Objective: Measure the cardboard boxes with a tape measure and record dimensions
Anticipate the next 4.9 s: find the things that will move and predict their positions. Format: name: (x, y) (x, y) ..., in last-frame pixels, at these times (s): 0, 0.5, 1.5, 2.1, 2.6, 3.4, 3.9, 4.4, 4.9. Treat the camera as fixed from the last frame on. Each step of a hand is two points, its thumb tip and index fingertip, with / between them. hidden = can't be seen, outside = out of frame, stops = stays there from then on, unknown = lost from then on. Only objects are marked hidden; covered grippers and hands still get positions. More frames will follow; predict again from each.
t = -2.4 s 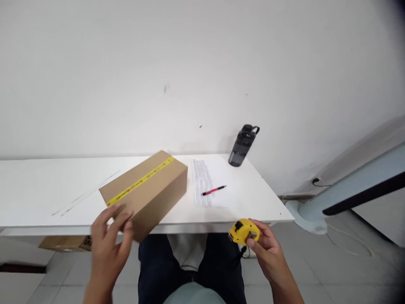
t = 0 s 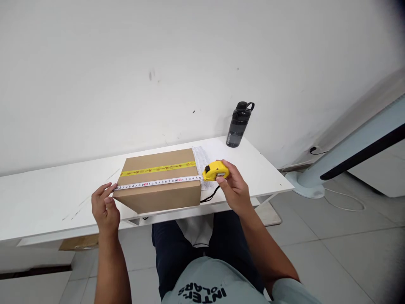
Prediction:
cardboard box with yellow tape: (159, 179) (159, 179) (159, 179) (159, 179) (163, 188) (169, 183) (181, 185) (182, 174) (182, 174)
yellow tape measure: (216, 171) (213, 172) (218, 188) (211, 218) (195, 218) (200, 265) (185, 283) (224, 214) (226, 202)
left hand: (108, 198)/(115, 186) (121, 195)/(116, 187) (135, 218)/(128, 222) (203, 237)/(196, 236) (106, 220)/(114, 202) (145, 165)/(136, 175) (169, 147)/(164, 159) (184, 209)/(178, 203) (143, 218)/(148, 221)
right hand: (217, 177)/(218, 161) (215, 178)/(215, 162) (222, 194)/(222, 175) (216, 221)/(212, 199) (196, 219)/(206, 192) (212, 269)/(190, 206) (192, 291)/(164, 248) (228, 231)/(213, 198) (223, 211)/(224, 180)

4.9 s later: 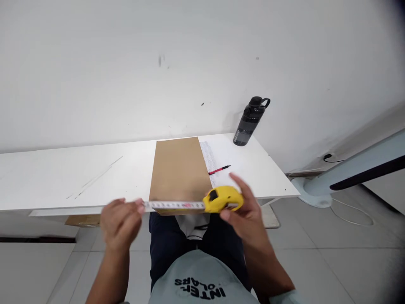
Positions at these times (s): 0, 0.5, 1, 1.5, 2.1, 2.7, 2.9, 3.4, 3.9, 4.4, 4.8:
yellow tape measure: (223, 200) (225, 174) (224, 169) (224, 177) (213, 221) (202, 232) (195, 199) (190, 198) stops
red and black pen: (220, 170) (220, 170) (220, 170) (220, 170) (220, 170) (220, 170) (221, 165) (236, 168) stops
left hand: (139, 206)/(143, 210) (141, 183)/(146, 178) (146, 195)/(156, 181) (156, 201)/(154, 195) (208, 238)/(194, 213) (214, 246)/(208, 208) (207, 213)/(199, 183) (202, 210)/(194, 181) (204, 213)/(195, 183) stops
right hand: (219, 209)/(224, 178) (224, 180)/(231, 164) (223, 176)/(230, 157) (222, 185)/(227, 166) (214, 230)/(215, 213) (233, 167)/(230, 160) (224, 165)/(222, 163) (224, 164)/(221, 172) (222, 168)/(229, 176) stops

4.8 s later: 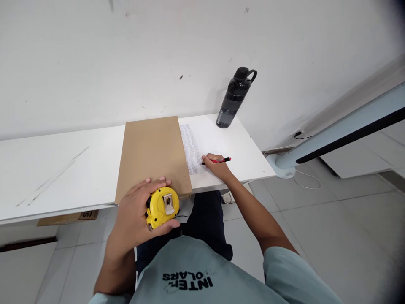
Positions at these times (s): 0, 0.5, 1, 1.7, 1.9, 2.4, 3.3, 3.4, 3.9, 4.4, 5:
yellow tape measure: (163, 207) (163, 208) (163, 205) (163, 207) (163, 209) (163, 208) (113, 248) (133, 252) (179, 236) (226, 164) (233, 163)
red and black pen: (216, 161) (216, 161) (218, 161) (218, 160) (219, 160) (219, 161) (203, 154) stops
left hand: (180, 221)/(167, 186) (181, 222)/(168, 185) (180, 221)/(167, 184) (180, 222)/(168, 186) (181, 225)/(169, 188) (181, 223)/(168, 186) (152, 253)/(133, 199) (151, 283)/(112, 232) (189, 252)/(175, 221) (174, 239)/(173, 232) (171, 252)/(171, 245)
right hand: (203, 157)/(210, 165) (203, 157)/(210, 165) (204, 157)/(211, 166) (204, 156)/(208, 165) (205, 156)/(208, 165) (206, 156)/(211, 165) (210, 153)/(208, 147) (209, 153)/(206, 147) (170, 251)/(172, 218) (219, 163)/(231, 161) (227, 160)/(238, 160)

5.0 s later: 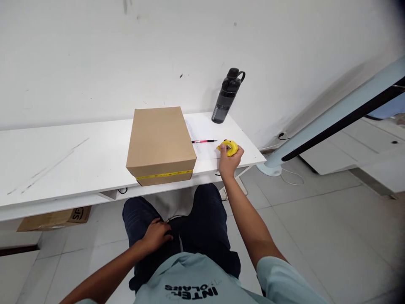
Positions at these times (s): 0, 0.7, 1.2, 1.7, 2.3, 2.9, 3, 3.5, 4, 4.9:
yellow tape measure: (228, 148) (231, 148) (233, 150) (234, 149) (234, 149) (230, 148) (230, 151) (198, 191) (222, 136) (207, 140)
left hand: (171, 239)/(171, 234) (177, 231)/(174, 232) (187, 230)/(175, 232) (191, 232)/(183, 225) (187, 217)/(184, 211) (195, 208)/(193, 207) (197, 210)/(197, 211) (183, 205)/(189, 189) (89, 161)/(91, 155) (136, 168)/(131, 159)
right hand: (223, 144)/(232, 145) (226, 145)/(235, 146) (229, 145)/(236, 146) (231, 145)/(238, 146) (231, 145)/(237, 145) (227, 146)/(234, 146) (227, 145)/(233, 146) (198, 199)/(197, 188) (215, 143)/(229, 128) (202, 147)/(210, 131)

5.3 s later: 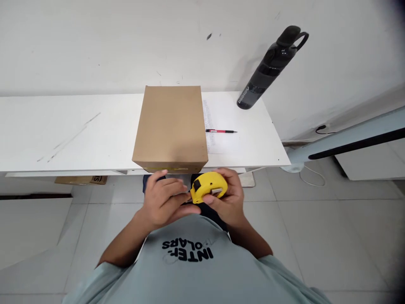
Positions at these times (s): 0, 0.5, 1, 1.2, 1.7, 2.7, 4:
cardboard box with yellow tape: (171, 128) (173, 127) (145, 134) (146, 143) (149, 136) stops
yellow tape measure: (208, 187) (236, 177) (239, 175) (233, 172) (198, 180) (241, 149) (211, 173)
left hand: (195, 207)/(188, 200) (224, 158)/(200, 137) (110, 173)/(116, 152) (89, 167)/(100, 152) (178, 200)/(187, 200) (67, 152)/(64, 143) (161, 191)/(166, 192)
right hand: (203, 197)/(216, 176) (235, 172)/(238, 173) (240, 170)/(243, 174) (235, 169)/(237, 173) (193, 189)/(205, 169) (230, 156)/(253, 136) (208, 178)/(215, 159)

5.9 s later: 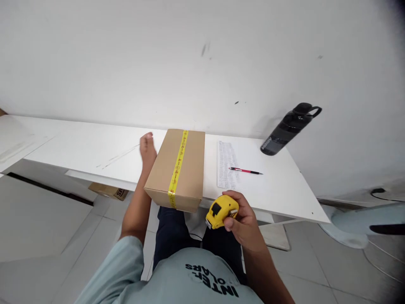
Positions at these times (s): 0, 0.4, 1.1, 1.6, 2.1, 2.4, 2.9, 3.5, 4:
cardboard box with yellow tape: (178, 169) (178, 169) (178, 169) (178, 169) (183, 164) (183, 154) stops
yellow tape measure: (221, 211) (206, 230) (242, 188) (224, 183) (221, 182) (218, 230) (220, 228) (227, 196) (229, 196)
red and black pen: (246, 171) (246, 171) (246, 171) (246, 171) (246, 171) (246, 171) (246, 171) (263, 178) (262, 178)
left hand: (150, 135)/(153, 139) (194, 256)/(193, 238) (121, 181)/(119, 176) (146, 202)/(155, 181) (154, 185)/(151, 178) (187, 228)/(190, 225) (227, 247)/(224, 212) (236, 207)/(232, 184) (234, 208)/(233, 184)
right hand: (225, 222)/(225, 196) (207, 251)/(209, 212) (240, 196)/(255, 178) (221, 191)/(230, 171) (217, 196)/(227, 176) (218, 241)/(228, 214) (229, 218)/(224, 208) (249, 168)/(245, 170) (247, 170)/(246, 166)

